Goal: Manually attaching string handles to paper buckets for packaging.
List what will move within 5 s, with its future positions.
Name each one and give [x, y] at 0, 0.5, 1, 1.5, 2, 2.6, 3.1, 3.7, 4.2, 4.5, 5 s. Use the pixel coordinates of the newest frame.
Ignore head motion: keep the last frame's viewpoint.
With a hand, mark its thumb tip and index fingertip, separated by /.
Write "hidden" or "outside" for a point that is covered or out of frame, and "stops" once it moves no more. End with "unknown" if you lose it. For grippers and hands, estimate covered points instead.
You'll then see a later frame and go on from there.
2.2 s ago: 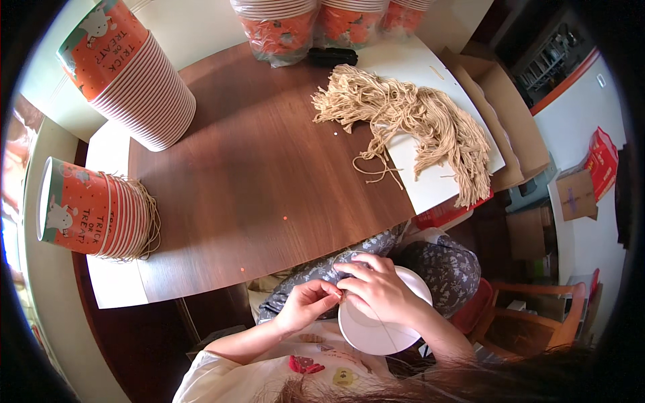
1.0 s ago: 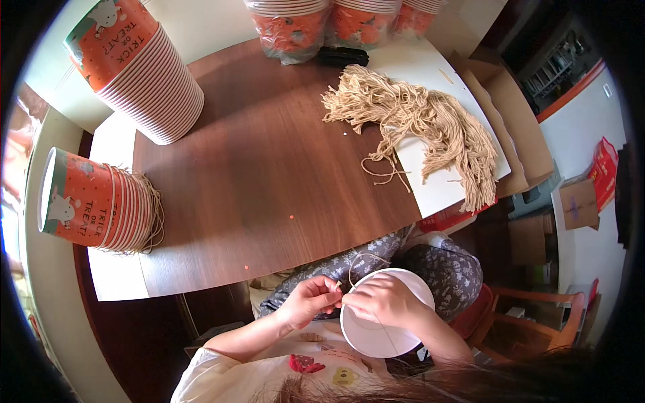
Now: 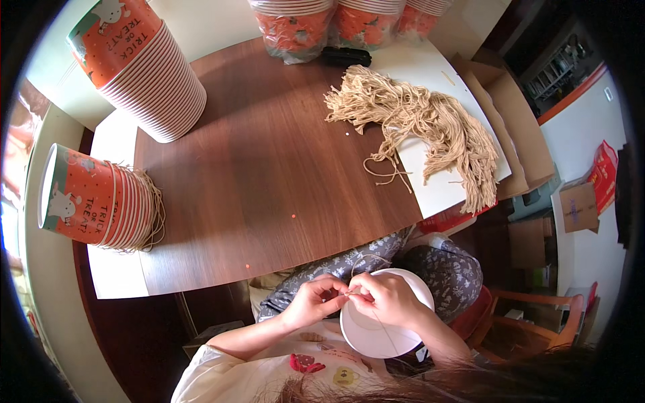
tan string handle: [363, 256] [362, 256] [363, 256] [362, 257] [360, 257] [358, 261] [347, 277] [342, 277] stops
left hand: [345, 299]/[348, 291] [344, 294]/[345, 290] [340, 289]/[344, 286] [345, 281]/[349, 281] [344, 279]/[345, 279] [338, 277]/[340, 278] [334, 273]/[336, 274] stops
right hand: [352, 296]/[357, 289] [353, 296]/[357, 289] [350, 292]/[355, 288] [352, 290]/[356, 287] [354, 288]/[362, 287] [350, 295]/[358, 293] [348, 295]/[359, 285] [341, 295]/[348, 283] [343, 290]/[345, 288] [344, 285]/[343, 286] [344, 285]/[343, 282]

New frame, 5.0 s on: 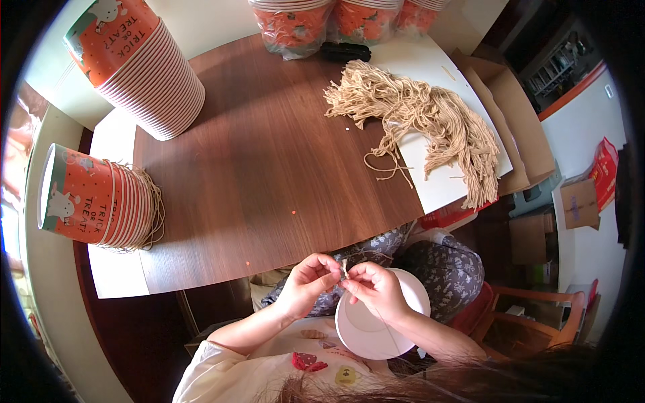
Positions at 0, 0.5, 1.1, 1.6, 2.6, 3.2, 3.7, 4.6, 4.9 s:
tan string handle: [345, 269] [346, 269] [347, 271] [347, 271] [348, 273] [347, 276] [351, 281] [346, 276] [343, 274]
left hand: [335, 274]/[334, 270] [342, 287]/[345, 279] [342, 280]/[343, 279] [340, 275]/[344, 277] [344, 281]/[344, 283] [345, 285]/[344, 284] [342, 287]/[343, 282] [343, 287]/[342, 279] [338, 279]/[342, 279]
right hand: [345, 281]/[344, 279] [347, 282]/[348, 279] [350, 283]/[351, 279] [349, 285]/[354, 278] [356, 283]/[362, 279] [354, 284]/[360, 281] [354, 287]/[359, 284] [354, 284]/[358, 283] [347, 289]/[357, 276]

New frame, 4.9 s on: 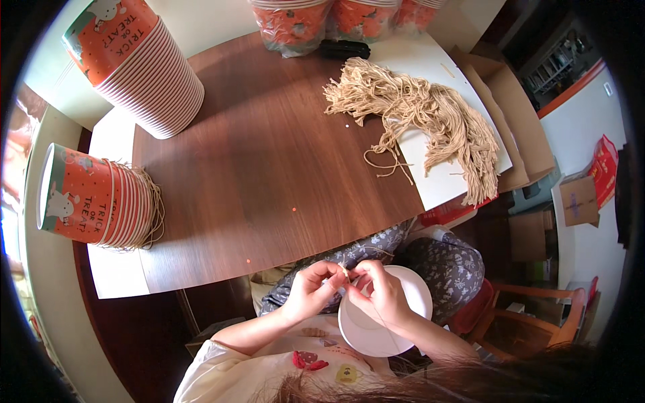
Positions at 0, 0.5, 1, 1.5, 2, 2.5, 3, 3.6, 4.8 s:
tan string handle: [345, 271] [344, 270] [346, 270] [350, 270] [351, 273] [349, 275] [354, 278] [355, 271] [359, 275]
right hand: [349, 286]/[358, 273] [346, 287]/[351, 282] [351, 281]/[356, 272] [363, 271]/[361, 255] [359, 272]/[358, 269] [353, 276]/[352, 271] [356, 271]/[359, 273] [367, 264]/[372, 252] [369, 273]/[371, 270]

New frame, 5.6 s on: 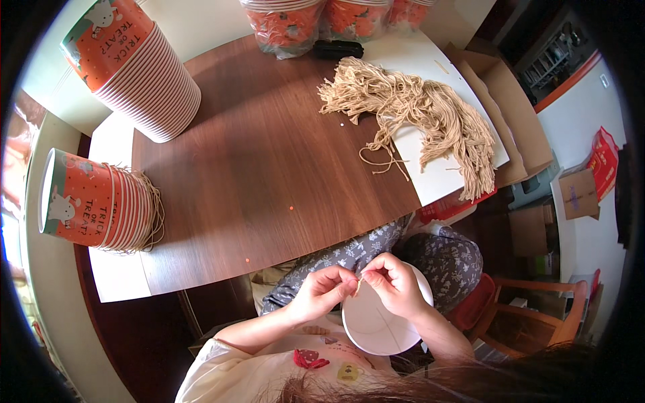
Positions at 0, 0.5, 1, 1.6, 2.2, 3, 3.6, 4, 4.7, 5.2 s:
orange paper bucket with white interior: [387, 309] [387, 309] [383, 315] [383, 317] [387, 306] [374, 325] [365, 323] [364, 321] [363, 320] [369, 321]
tan string handle: [360, 281] [359, 279] [361, 278] [362, 277] [365, 280] [393, 269] [382, 282] [371, 285] [378, 298] [391, 280]
thin wire threader: [389, 329] [389, 330] [389, 330] [391, 332] [396, 334] [397, 333] [398, 331] [399, 331] stops
left hand: [350, 285]/[356, 284] [351, 287]/[353, 282] [351, 285]/[356, 281] [353, 285]/[358, 284] [362, 296]/[365, 275] [358, 307]/[364, 276] [370, 289]/[374, 282] [348, 284]/[353, 279] [345, 286]/[346, 280] [344, 288]/[345, 288]
right hand: [363, 276]/[365, 275] [361, 277]/[365, 274] [362, 276]/[366, 274] [367, 275]/[374, 265] [373, 285]/[374, 268] [394, 289]/[403, 277] [385, 284]/[391, 274] [388, 288]/[394, 279] [404, 313]/[418, 303] [425, 277]/[434, 269]

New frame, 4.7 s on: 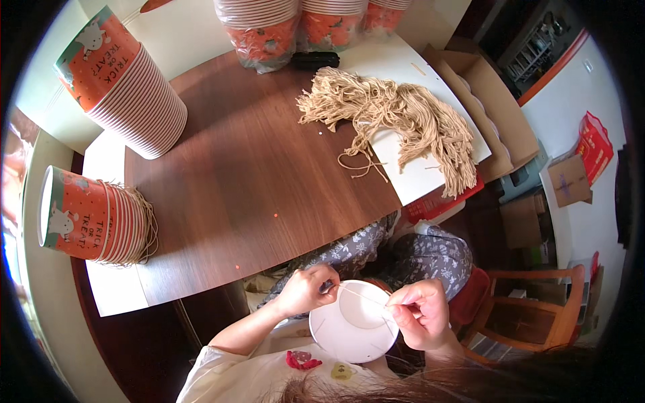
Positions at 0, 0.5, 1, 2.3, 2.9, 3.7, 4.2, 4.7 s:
orange paper bucket with white interior: [355, 320] [361, 321] [363, 323] [366, 314] [277, 175] [270, 176] [302, 198] [310, 219]
tan string handle: [364, 296] [377, 279] [376, 280] [403, 253] [430, 170] [293, 116] stops
thin wire threader: [389, 328] [392, 328] [395, 327] hidden hidden hidden hidden [260, 242]
left hand: [335, 289]/[334, 282] [334, 291]/[334, 290] [340, 295]/[342, 292] [334, 277]/[332, 273] [264, 114]/[270, 110] [216, 226]/[209, 214] [250, 245]/[236, 221] [252, 255]/[243, 235]
right hand: [390, 309]/[403, 298] [410, 273]/[418, 265] [403, 269]/[409, 259] [449, 238]/[453, 232] [551, 263]/[549, 268] [269, 189]/[265, 185] [268, 236]/[267, 234] [273, 239]/[273, 237]

